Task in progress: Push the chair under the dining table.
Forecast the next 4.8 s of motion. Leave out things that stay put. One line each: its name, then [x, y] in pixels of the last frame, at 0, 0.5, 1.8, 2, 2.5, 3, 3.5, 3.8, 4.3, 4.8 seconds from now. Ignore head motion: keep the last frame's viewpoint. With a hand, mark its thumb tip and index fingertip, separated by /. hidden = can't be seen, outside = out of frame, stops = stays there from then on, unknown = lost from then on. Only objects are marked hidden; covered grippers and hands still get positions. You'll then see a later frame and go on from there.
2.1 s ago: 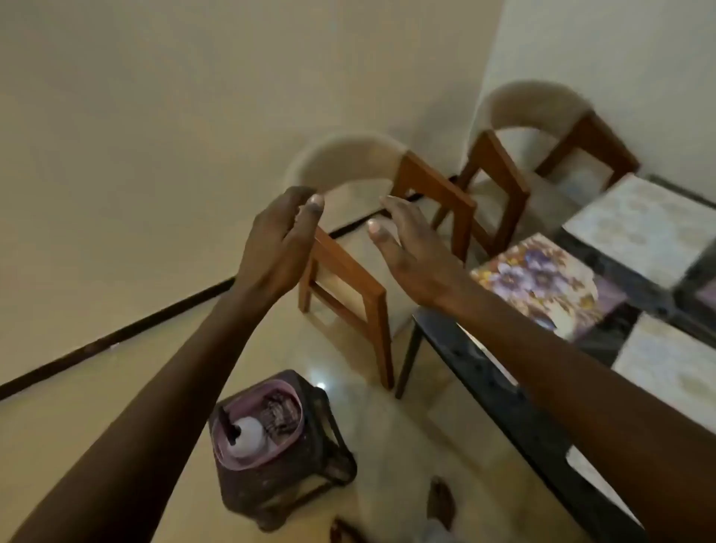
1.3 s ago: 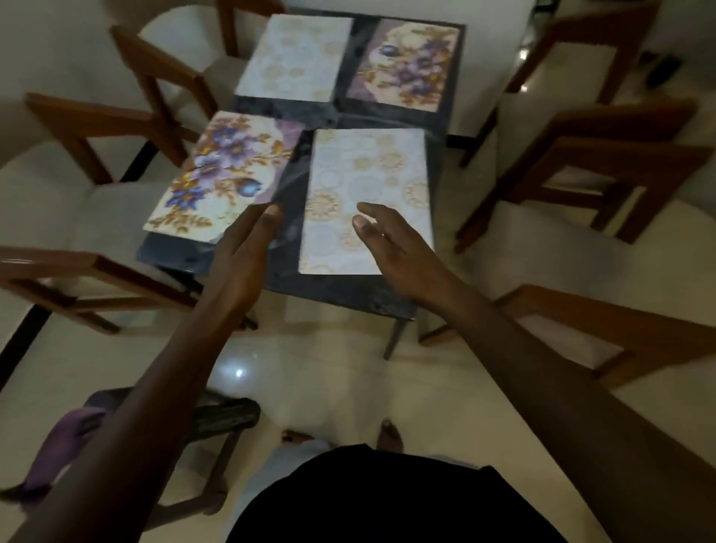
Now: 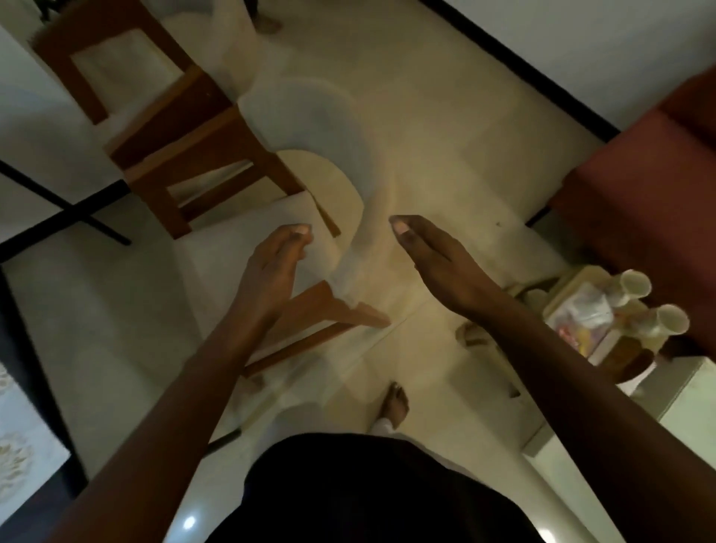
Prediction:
wooden chair with beige cushion: [257, 241] [257, 241] [288, 246] [287, 251] [276, 252] [234, 276] [222, 291] [220, 291] [222, 292] [218, 280]
left hand: [298, 230]/[317, 228] [359, 140]/[374, 143] [346, 219]/[336, 278] [338, 247]/[340, 306] [322, 257]/[330, 291] [271, 287]/[283, 314] [256, 309]/[267, 336] [255, 305]/[268, 332] [258, 305]/[268, 335] [227, 241]/[214, 284]
right hand: [400, 222]/[386, 221] [435, 105]/[419, 113] [288, 115]/[255, 99] [288, 130]/[279, 113] [247, 124]/[252, 111] [184, 135]/[161, 127] [180, 157]/[159, 146] [169, 154]/[159, 145] [174, 157]/[153, 145] [177, 115]/[153, 113]

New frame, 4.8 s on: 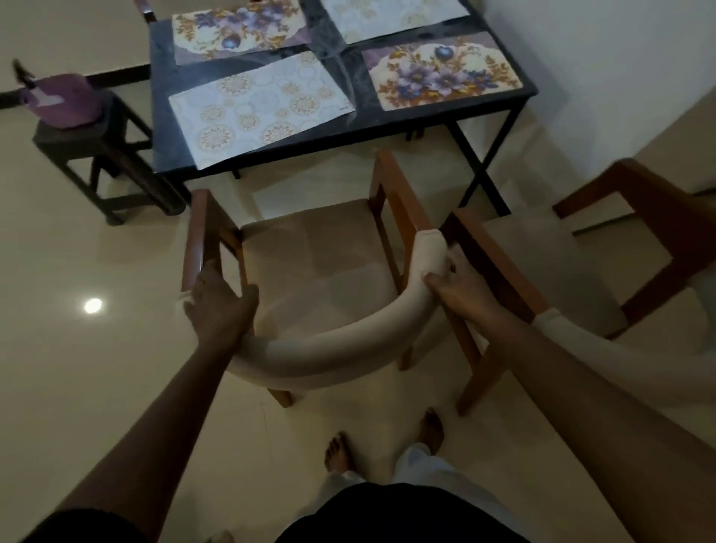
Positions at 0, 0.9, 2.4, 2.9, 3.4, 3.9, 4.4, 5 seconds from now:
wooden chair with beige cushion: [554, 274] [554, 274] [522, 264] [490, 241] [482, 233] [478, 230] [489, 220] [496, 216]
left hand: [257, 287]/[217, 268] [608, 340]/[561, 310] [537, 283]/[504, 281] [500, 240]/[469, 246] [483, 237]/[464, 245] [497, 239]/[447, 242] [567, 244]/[518, 233] [447, 278]/[433, 267]
right hand: [425, 270]/[447, 249] outside outside [656, 209]/[666, 196] [648, 204]/[656, 187] [646, 195]/[666, 179] [621, 223]/[609, 215] [496, 249]/[483, 231]

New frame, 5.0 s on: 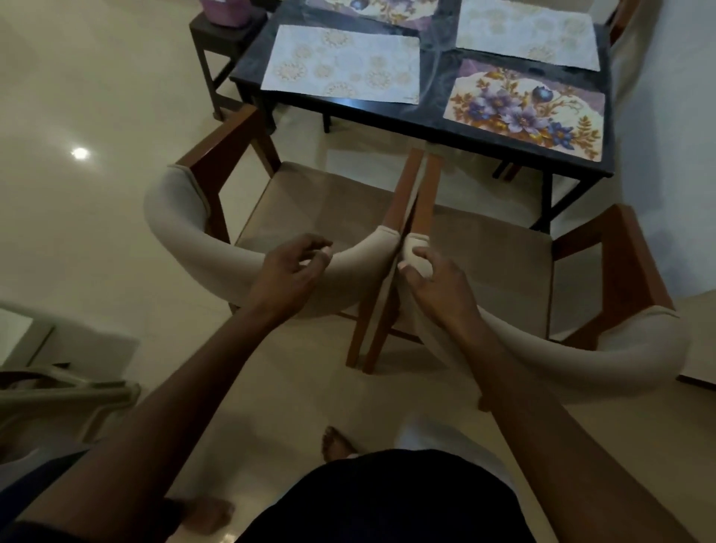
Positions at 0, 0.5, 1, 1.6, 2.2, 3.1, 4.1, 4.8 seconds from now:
left hand: [328, 249]/[332, 238] [211, 167]/[215, 162] [128, 108]/[137, 106] [14, 33]/[28, 35] outside outside outside outside
right hand: [405, 262]/[415, 245] [291, 178]/[304, 166] [182, 126]/[198, 116] [78, 55]/[106, 55] outside outside outside outside

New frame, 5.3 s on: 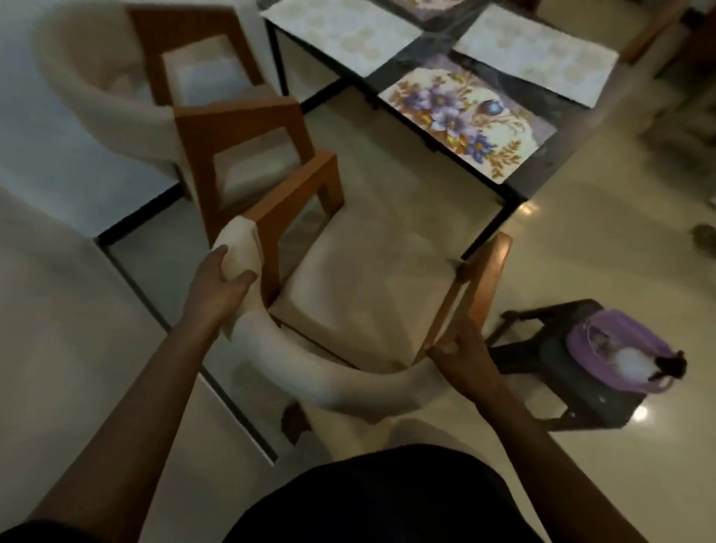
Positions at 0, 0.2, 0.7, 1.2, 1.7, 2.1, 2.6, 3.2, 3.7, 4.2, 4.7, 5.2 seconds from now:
wooden chair with beige cushion: [364, 291] [364, 300] [364, 289] [358, 265] [354, 257] [355, 257] [355, 259] [347, 252] [356, 247] stops
left hand: [254, 268]/[223, 242] [253, 271]/[217, 236] [248, 249]/[220, 240] [249, 199]/[227, 184] [246, 182]/[232, 170] [243, 181]/[227, 178] [246, 182]/[228, 175] [246, 166]/[234, 165] [203, 106]/[211, 109] [118, 29]/[125, 28] [97, 12]/[108, 14] [101, 15]/[101, 2]
right hand: [424, 341]/[449, 320] [422, 353]/[475, 334] [443, 334]/[463, 342] [416, 304]/[435, 314] [402, 293]/[422, 305] [401, 296]/[421, 307] [399, 297]/[420, 308] [358, 267]/[401, 268] [258, 135]/[293, 140] [184, 68]/[213, 68] [162, 93]/[205, 98] [163, 107]/[197, 112]

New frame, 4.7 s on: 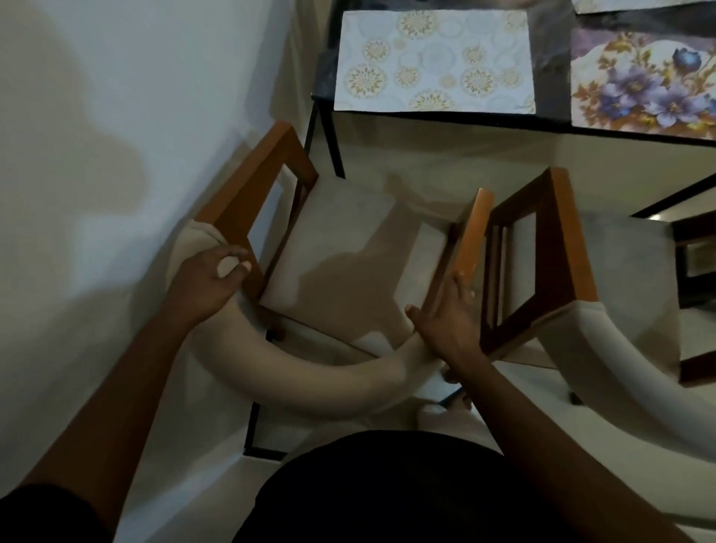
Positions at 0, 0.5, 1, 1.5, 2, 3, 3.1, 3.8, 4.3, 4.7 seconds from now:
wooden chair with beige cushion: [352, 274] [348, 268] [368, 269] [390, 267] [386, 266] [388, 267] [389, 266] [393, 241] stops
left hand: [247, 264]/[250, 254] [213, 255]/[180, 234] [243, 273]/[209, 255] [284, 279]/[249, 262] [273, 277]/[239, 255] [337, 292]/[319, 270] [355, 290]/[339, 270] [520, 300]/[504, 276] outside outside
right hand: [409, 307]/[451, 274] [420, 321]/[460, 298] [469, 312]/[507, 281] [515, 285]/[544, 258] [499, 294]/[528, 264] [501, 295]/[528, 281] [500, 297]/[529, 283] [630, 332]/[645, 309] outside outside

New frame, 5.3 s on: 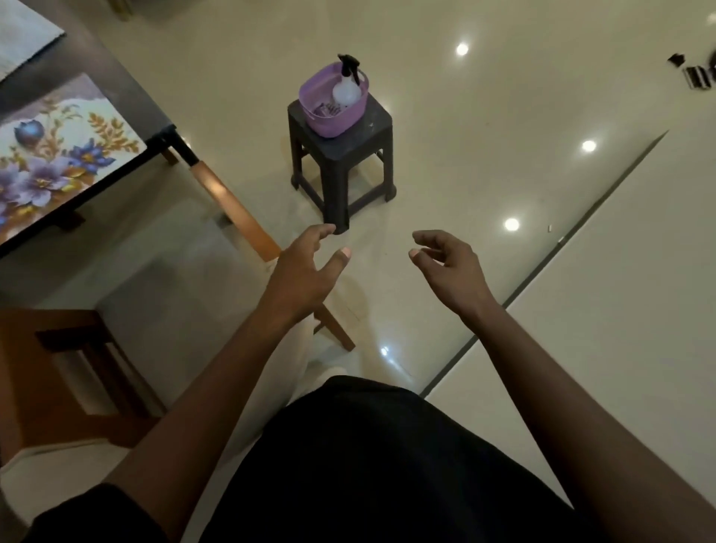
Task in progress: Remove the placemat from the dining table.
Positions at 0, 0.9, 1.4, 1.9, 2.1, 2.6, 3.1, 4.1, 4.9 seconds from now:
purple floral placemat: [50, 162] [50, 162] [50, 162] [50, 162] [50, 162] [50, 162] [50, 162] [50, 162] outside
left hand: [346, 246]/[335, 223] outside outside outside outside outside outside [8, 65]/[30, 93] outside
right hand: [415, 248]/[414, 235] [506, 11]/[500, 3] outside outside outside outside outside outside outside

